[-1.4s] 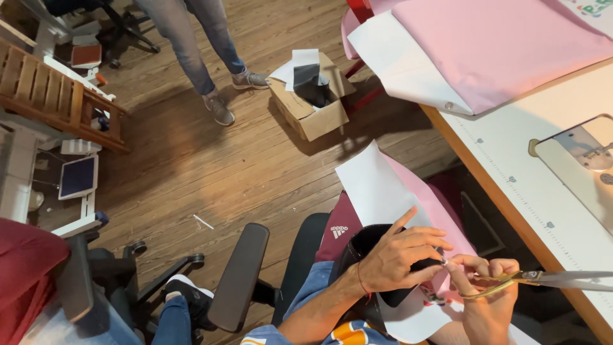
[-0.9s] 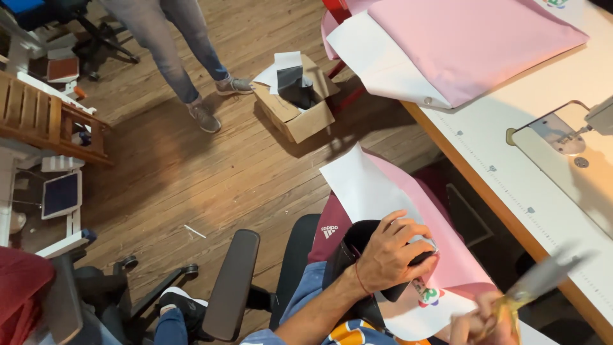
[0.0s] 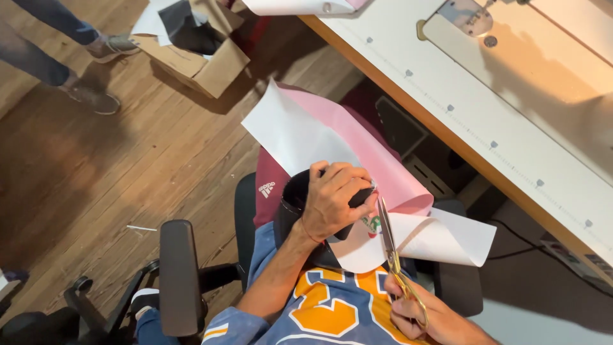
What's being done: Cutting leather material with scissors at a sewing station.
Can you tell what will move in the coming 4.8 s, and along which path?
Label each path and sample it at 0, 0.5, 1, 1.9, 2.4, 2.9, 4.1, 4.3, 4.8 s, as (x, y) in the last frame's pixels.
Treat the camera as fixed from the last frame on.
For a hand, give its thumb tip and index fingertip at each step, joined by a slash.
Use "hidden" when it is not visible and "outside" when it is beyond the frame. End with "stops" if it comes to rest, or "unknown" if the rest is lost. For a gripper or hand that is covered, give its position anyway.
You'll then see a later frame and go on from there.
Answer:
gold-handled scissors: (394, 261) (396, 263) (397, 264) (399, 270) (458, 230) (456, 199) (395, 273) stops
left hand: (374, 192)/(370, 189) (377, 197)/(374, 194) (377, 198)/(375, 198) (376, 204)/(372, 203) (377, 203)/(368, 207) (374, 204)/(368, 208) (375, 207)/(365, 209) stops
right hand: (394, 303)/(399, 296) (394, 300)/(394, 297) (393, 296)/(391, 301) (398, 308)/(403, 307) (386, 226)/(436, 223) (384, 208)/(423, 208) (403, 299)/(390, 305) (400, 300)/(394, 311) (392, 299)/(386, 312)

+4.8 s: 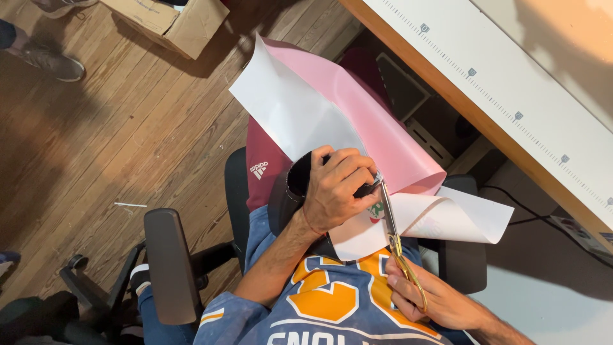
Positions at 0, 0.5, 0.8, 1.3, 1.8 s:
gold-handled scissors: (396, 245) (395, 246) (407, 242) (472, 186) (436, 175)
right hand: (394, 271)/(388, 283) (395, 270)/(389, 282) (400, 271)/(401, 279) (394, 218)/(440, 199) (377, 176)/(407, 188)

